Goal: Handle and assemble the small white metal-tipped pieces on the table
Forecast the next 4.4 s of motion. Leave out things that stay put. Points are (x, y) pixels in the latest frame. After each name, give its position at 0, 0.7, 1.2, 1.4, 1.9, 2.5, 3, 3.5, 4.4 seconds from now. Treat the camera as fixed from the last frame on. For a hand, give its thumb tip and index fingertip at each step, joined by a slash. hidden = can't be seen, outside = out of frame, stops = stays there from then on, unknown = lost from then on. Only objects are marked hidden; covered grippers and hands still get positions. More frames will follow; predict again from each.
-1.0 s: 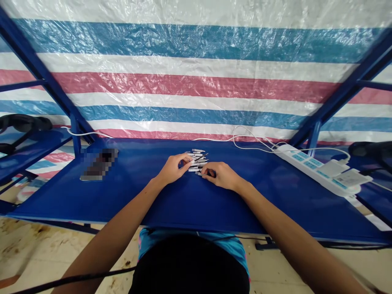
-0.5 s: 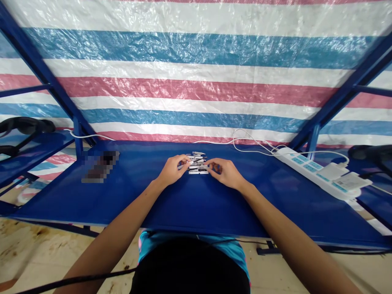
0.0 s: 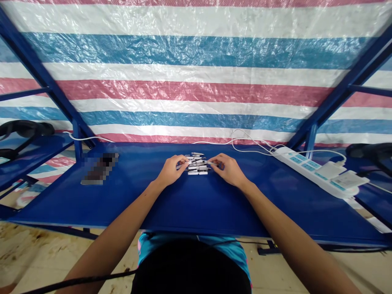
left hand: (188, 163)/(189, 164) (188, 163)/(189, 164) (188, 164)/(189, 164) (188, 164)/(189, 164) (188, 165)/(190, 164) (189, 166)/(191, 166) (189, 167)/(191, 168) (194, 171)/(196, 172) (193, 171)/(196, 172)
right hand: (208, 164)/(205, 164) (208, 162)/(207, 162) (208, 162)/(206, 163) (208, 162)/(207, 162) (209, 164)/(205, 164) (207, 167)/(204, 168) (205, 168)/(204, 171) (201, 174)/(200, 174) (203, 174)/(204, 170)

